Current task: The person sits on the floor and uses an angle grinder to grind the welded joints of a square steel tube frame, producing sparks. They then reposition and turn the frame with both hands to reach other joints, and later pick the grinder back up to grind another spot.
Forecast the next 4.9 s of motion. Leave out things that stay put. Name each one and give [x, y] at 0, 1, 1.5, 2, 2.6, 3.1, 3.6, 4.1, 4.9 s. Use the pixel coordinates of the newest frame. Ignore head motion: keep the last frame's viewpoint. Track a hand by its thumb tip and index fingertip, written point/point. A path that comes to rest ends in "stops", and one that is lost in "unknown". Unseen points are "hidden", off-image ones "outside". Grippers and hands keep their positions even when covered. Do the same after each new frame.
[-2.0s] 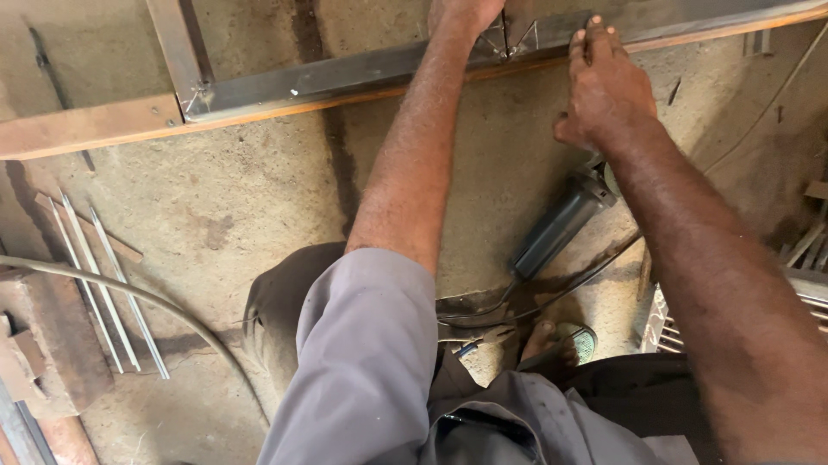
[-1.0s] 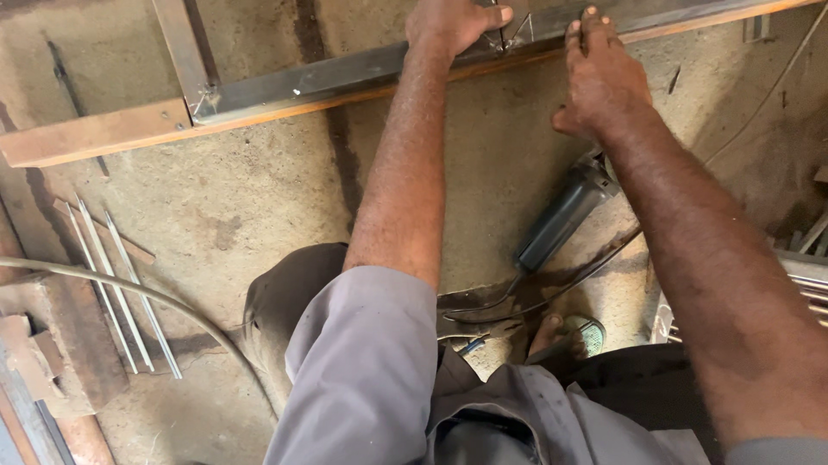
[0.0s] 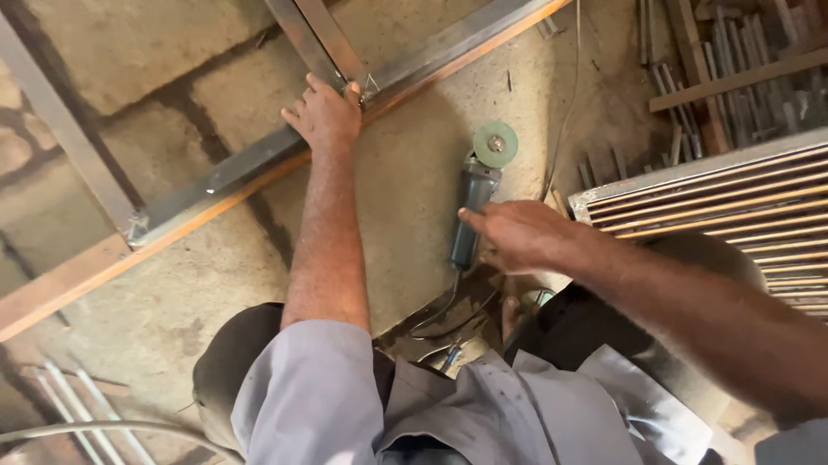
left hand: [360, 84]/[304, 67] [367, 121]/[340, 66] [372, 117]/[340, 65] [370, 120]/[340, 65] [362, 120]/[350, 70] [361, 119]/[349, 69] [354, 115]/[348, 68] [352, 118]/[325, 71] [352, 115]/[328, 72]
right hand: [488, 265]/[461, 212] [471, 290]/[439, 238] [471, 286]/[439, 237] [478, 288]/[444, 240] [481, 291]/[444, 241] [485, 290]/[447, 240] [484, 289]/[448, 239] [490, 290]/[453, 240] [493, 291]/[456, 242]

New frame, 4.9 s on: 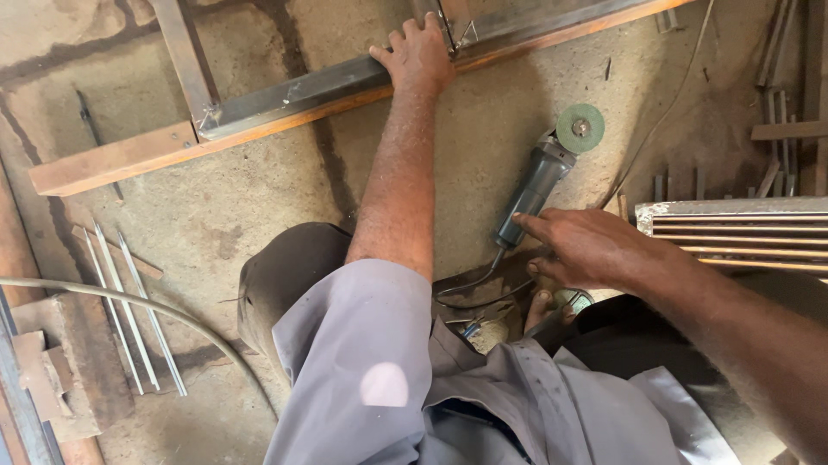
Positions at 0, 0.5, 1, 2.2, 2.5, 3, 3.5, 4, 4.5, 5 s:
left hand: [437, 64]/[426, 12] [425, 55]/[411, 7] [414, 58]/[408, 39] [415, 60]/[407, 34] [420, 64]/[408, 35] [419, 64]/[408, 37] [420, 64]/[409, 35] [422, 65]/[409, 36] [441, 30]/[407, 22] [452, 37]/[414, 30]

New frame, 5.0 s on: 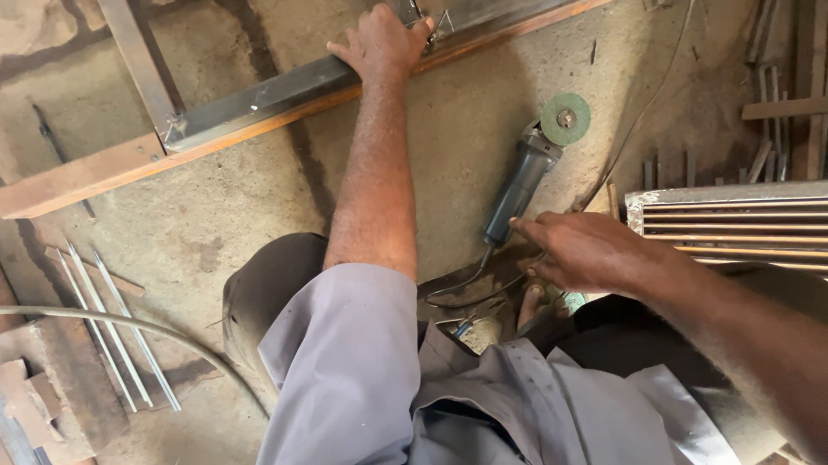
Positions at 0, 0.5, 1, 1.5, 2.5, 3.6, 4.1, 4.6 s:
left hand: [429, 27]/[389, 21] [429, 29]/[392, 17] [430, 28]/[392, 11] [422, 21]/[387, 1] [429, 28]/outside [426, 56]/outside [424, 45]/outside [262, 93]/[213, 38]
right hand: [533, 272]/[512, 220] [556, 278]/[526, 228] [552, 280]/[533, 231] [542, 274]/[515, 225] unknown

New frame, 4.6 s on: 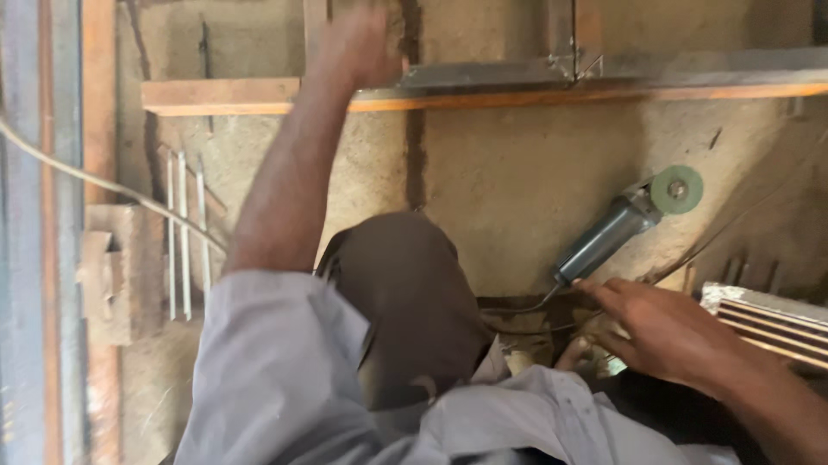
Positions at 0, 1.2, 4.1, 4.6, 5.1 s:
left hand: [405, 78]/[382, 17] [343, 58]/[318, 35] [326, 42]/[323, 41] [323, 47]/[319, 28] [322, 49]/[311, 34]
right hand: [597, 339]/[579, 280] [534, 157]/[553, 77] [535, 153]/[559, 69] [532, 154]/[555, 74] [534, 155]/[554, 74]

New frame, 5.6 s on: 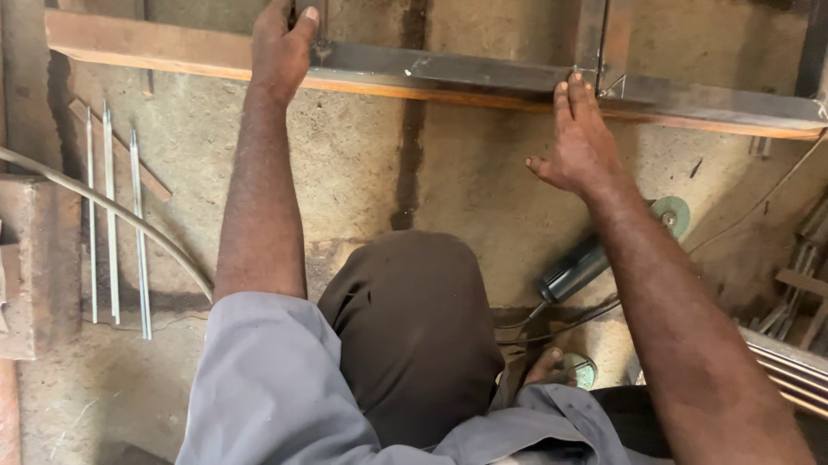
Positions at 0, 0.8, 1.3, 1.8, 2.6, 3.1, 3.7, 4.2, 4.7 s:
left hand: [311, 10]/[305, 1] [458, 47]/[416, 61] [444, 66]/[419, 62] [441, 82]/[416, 73] [444, 76]/[418, 73] [442, 66]/[420, 69] [432, 56]/[403, 66] [461, 43]/[423, 46] [510, 117]/[535, 53]
right hand: [528, 162]/[566, 81] [617, 58]/[631, 83] [611, 98]/[620, 117] [623, 104]/[627, 129] [611, 78]/[594, 87] [597, 74]/[594, 70] [679, 163]/[691, 139] [735, 436]/[754, 369] [703, 438]/[737, 375]

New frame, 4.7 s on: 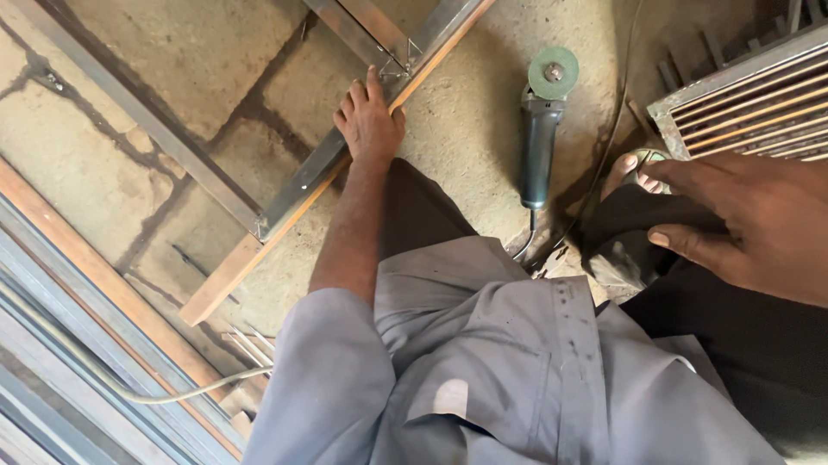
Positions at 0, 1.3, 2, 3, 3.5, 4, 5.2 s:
angle grinder with green disc: [543, 132] [543, 132] [543, 132] [543, 132] [548, 124] [782, 43] [533, 58]
left hand: [400, 112]/[367, 68] [471, 121]/[439, 64] [467, 116]/[455, 88] [481, 148]/[470, 109] [480, 172]/[472, 136] [483, 156]/[473, 124] [494, 233]/[478, 191]
right hand: [654, 238]/[648, 166] [650, 240]/[638, 170] [656, 227]/[651, 164] [565, 217]/[578, 173] [519, 153]/[532, 147] [759, 128]/[729, 101] [572, 105]/[557, 106]

